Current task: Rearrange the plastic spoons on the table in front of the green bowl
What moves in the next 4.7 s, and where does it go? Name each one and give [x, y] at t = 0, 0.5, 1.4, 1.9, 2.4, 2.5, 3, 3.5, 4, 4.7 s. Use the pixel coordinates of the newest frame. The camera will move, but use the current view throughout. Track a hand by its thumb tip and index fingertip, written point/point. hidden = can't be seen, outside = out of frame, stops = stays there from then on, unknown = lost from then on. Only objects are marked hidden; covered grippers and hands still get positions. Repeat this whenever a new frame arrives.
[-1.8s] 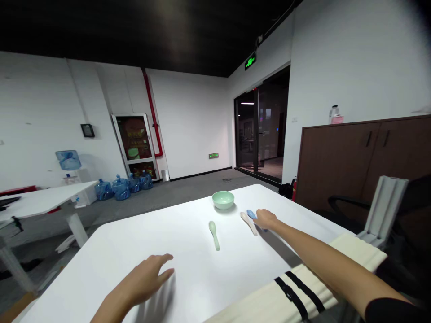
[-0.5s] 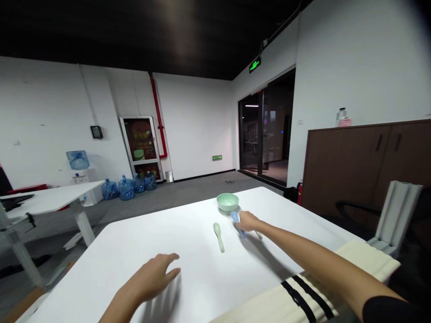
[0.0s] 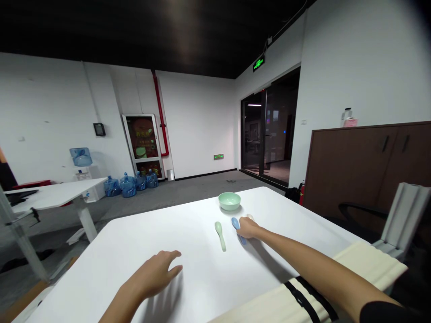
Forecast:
right hand: [241, 232]/[242, 230] [237, 225]/[242, 226] [245, 223]/[245, 210] [246, 223]/[246, 211] [248, 221]/[248, 211] [249, 221]/[249, 212] [249, 221]/[249, 213] [249, 220]/[250, 214] [251, 214]/[252, 210] [257, 232]/[259, 228]

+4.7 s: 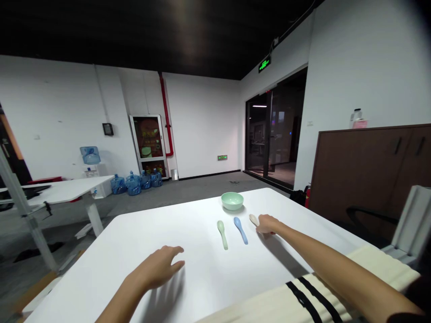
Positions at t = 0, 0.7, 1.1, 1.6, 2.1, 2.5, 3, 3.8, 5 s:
beige plastic spoon: [257, 223] [234, 198] [232, 201] [232, 203] [235, 204] [235, 204] [235, 204] hidden [213, 228]
right hand: [259, 231]/[261, 228] [237, 199]/[240, 200] [232, 202]/[236, 200] [234, 197]/[239, 201] [243, 215]/[246, 207] [243, 217]/[246, 209] [238, 201]/[242, 202] unknown

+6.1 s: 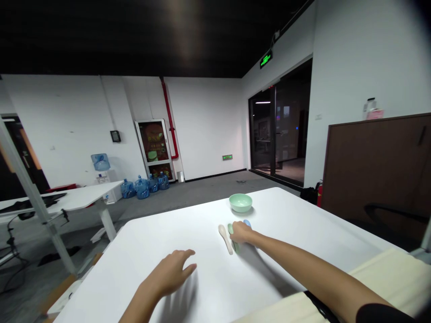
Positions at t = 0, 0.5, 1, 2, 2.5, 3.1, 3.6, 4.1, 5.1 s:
green plastic spoon: [232, 233] [258, 215] [270, 221] [269, 223] [273, 231] stops
right hand: [234, 239]/[235, 235] [261, 218]/[263, 217] [274, 225]/[273, 223] [270, 225]/[273, 224] [254, 213]/[259, 211] [254, 223]/[255, 214] [255, 223]/[257, 214] [255, 224]/[258, 218] [256, 225]/[258, 219]

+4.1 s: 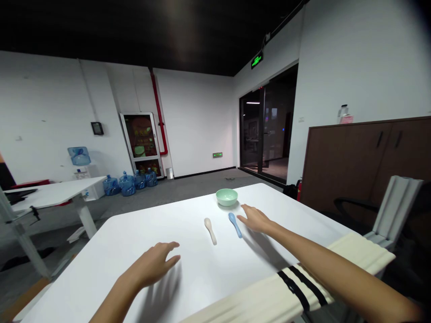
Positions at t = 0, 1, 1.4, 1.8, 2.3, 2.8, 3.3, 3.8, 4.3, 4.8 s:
beige plastic spoon: [211, 231] [211, 231] [211, 231] [211, 231] [208, 228] [208, 225] [226, 196] [228, 198] stops
right hand: [238, 215]/[241, 210] [239, 216]/[241, 211] [239, 216]/[241, 212] [232, 212]/[234, 208] [208, 234]/[216, 232] [211, 231]/[215, 231] [230, 198]/[232, 201] [229, 198]/[233, 201] [227, 197]/[233, 201] [230, 203]/[235, 201]

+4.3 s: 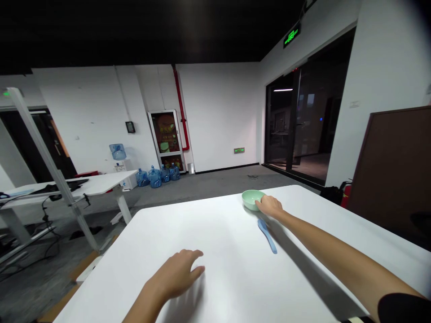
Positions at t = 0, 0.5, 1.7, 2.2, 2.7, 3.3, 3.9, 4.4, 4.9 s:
right hand: [256, 201]/[263, 206] [262, 210]/[267, 207] [270, 221]/[273, 215] [271, 224]/[274, 218] [270, 231]/[272, 228] [256, 210]/[259, 211] [255, 199]/[260, 203] [257, 205]/[258, 204] [259, 203]/[263, 207]

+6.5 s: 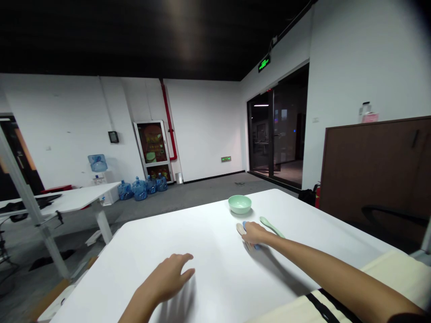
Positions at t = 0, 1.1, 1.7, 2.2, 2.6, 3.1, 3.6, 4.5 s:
blue plastic spoon: [246, 225] [224, 233] [223, 238] stops
beige plastic spoon: [243, 232] [245, 241] stops
right hand: [246, 238]/[247, 236] [229, 235]/[230, 237] [229, 244]/[229, 243] [223, 229]/[230, 232] [238, 220]/[241, 217] [244, 224]/[245, 217] [245, 224]/[247, 218] [246, 226]/[248, 220]

